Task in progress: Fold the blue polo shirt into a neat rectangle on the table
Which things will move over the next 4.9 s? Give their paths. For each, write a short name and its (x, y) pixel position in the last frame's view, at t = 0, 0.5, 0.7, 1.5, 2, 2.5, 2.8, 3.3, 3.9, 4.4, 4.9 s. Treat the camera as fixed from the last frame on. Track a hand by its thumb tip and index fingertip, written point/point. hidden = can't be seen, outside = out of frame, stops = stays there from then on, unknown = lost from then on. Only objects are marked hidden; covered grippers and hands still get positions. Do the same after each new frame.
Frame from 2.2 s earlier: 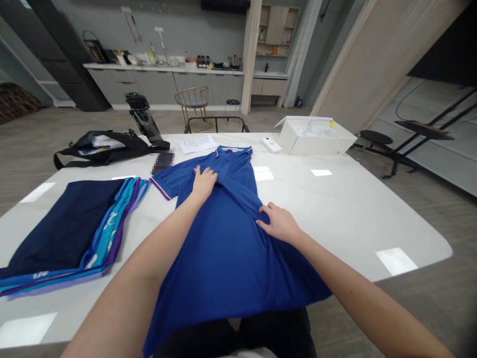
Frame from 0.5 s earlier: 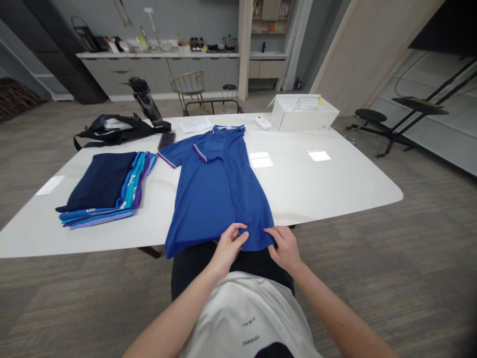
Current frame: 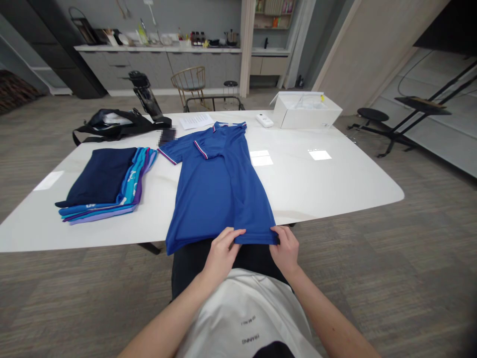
blue polo shirt: (221, 187) (219, 188) (220, 184) (220, 184) (225, 181) (223, 176) (223, 176) (222, 178) (220, 179) (218, 171) (225, 177)
left hand: (239, 241)/(246, 232) (235, 256)/(237, 255) (236, 256)/(238, 257) (220, 166)/(224, 165) (213, 134)/(208, 136) (214, 131)/(211, 133) (213, 129)/(210, 130) (188, 138)/(187, 138) (185, 139)/(180, 140) (195, 113)/(192, 122) (212, 136)/(219, 134)
right hand: (278, 238)/(270, 229) (277, 247)/(270, 243) (269, 249)/(267, 240) (249, 167)/(250, 170) (247, 129)/(243, 123) (248, 129)/(245, 130) (249, 120)/(249, 125) (219, 124)/(217, 124) (197, 129)/(195, 129) (205, 126)/(203, 124) (228, 144)/(238, 149)

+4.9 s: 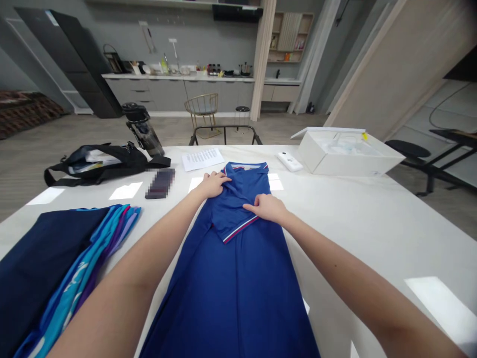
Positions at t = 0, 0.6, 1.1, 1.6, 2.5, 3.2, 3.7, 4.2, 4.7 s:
blue polo shirt: (235, 254) (237, 251) (243, 246) (247, 243) (245, 304) (254, 321) (256, 331) outside (261, 346)
left hand: (220, 186)/(230, 182) (216, 177)/(221, 175) (223, 161)/(228, 163) (223, 156)/(222, 163) (227, 278)/(213, 270) outside outside outside outside
right hand: (243, 206)/(256, 210) (255, 211)/(258, 210) (264, 173)/(263, 176) (264, 174)/(266, 177) (236, 256)/(228, 247) (242, 314)/(232, 304) outside outside outside

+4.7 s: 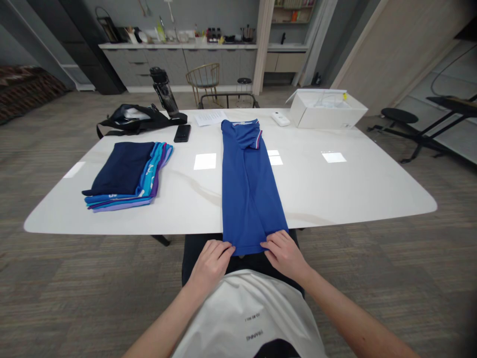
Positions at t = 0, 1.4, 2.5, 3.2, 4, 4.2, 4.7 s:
blue polo shirt: (250, 187) (252, 190) (248, 159) (245, 153) (243, 152) (244, 149) (243, 140)
left hand: (226, 253)/(237, 249) (225, 233)/(233, 233) (236, 146)/(234, 147) (229, 124)/(226, 123) (238, 127)/(237, 124) (240, 125)/(239, 119) (245, 150)/(246, 143)
right hand: (267, 245)/(259, 247) (291, 244)/(280, 238) (267, 149)/(273, 154) (258, 128)/(259, 128) (243, 126)/(246, 124) (247, 126)/(251, 122) (251, 145)/(251, 139)

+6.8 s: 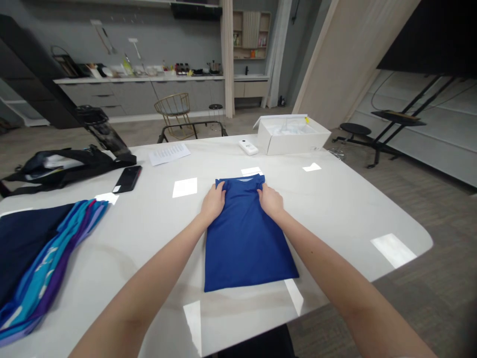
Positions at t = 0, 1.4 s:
blue polo shirt: (246, 234) (332, 193)
left hand: (224, 190)/(224, 182) (330, 201)/(327, 190)
right hand: (259, 190)/(261, 190) (336, 185)/(335, 176)

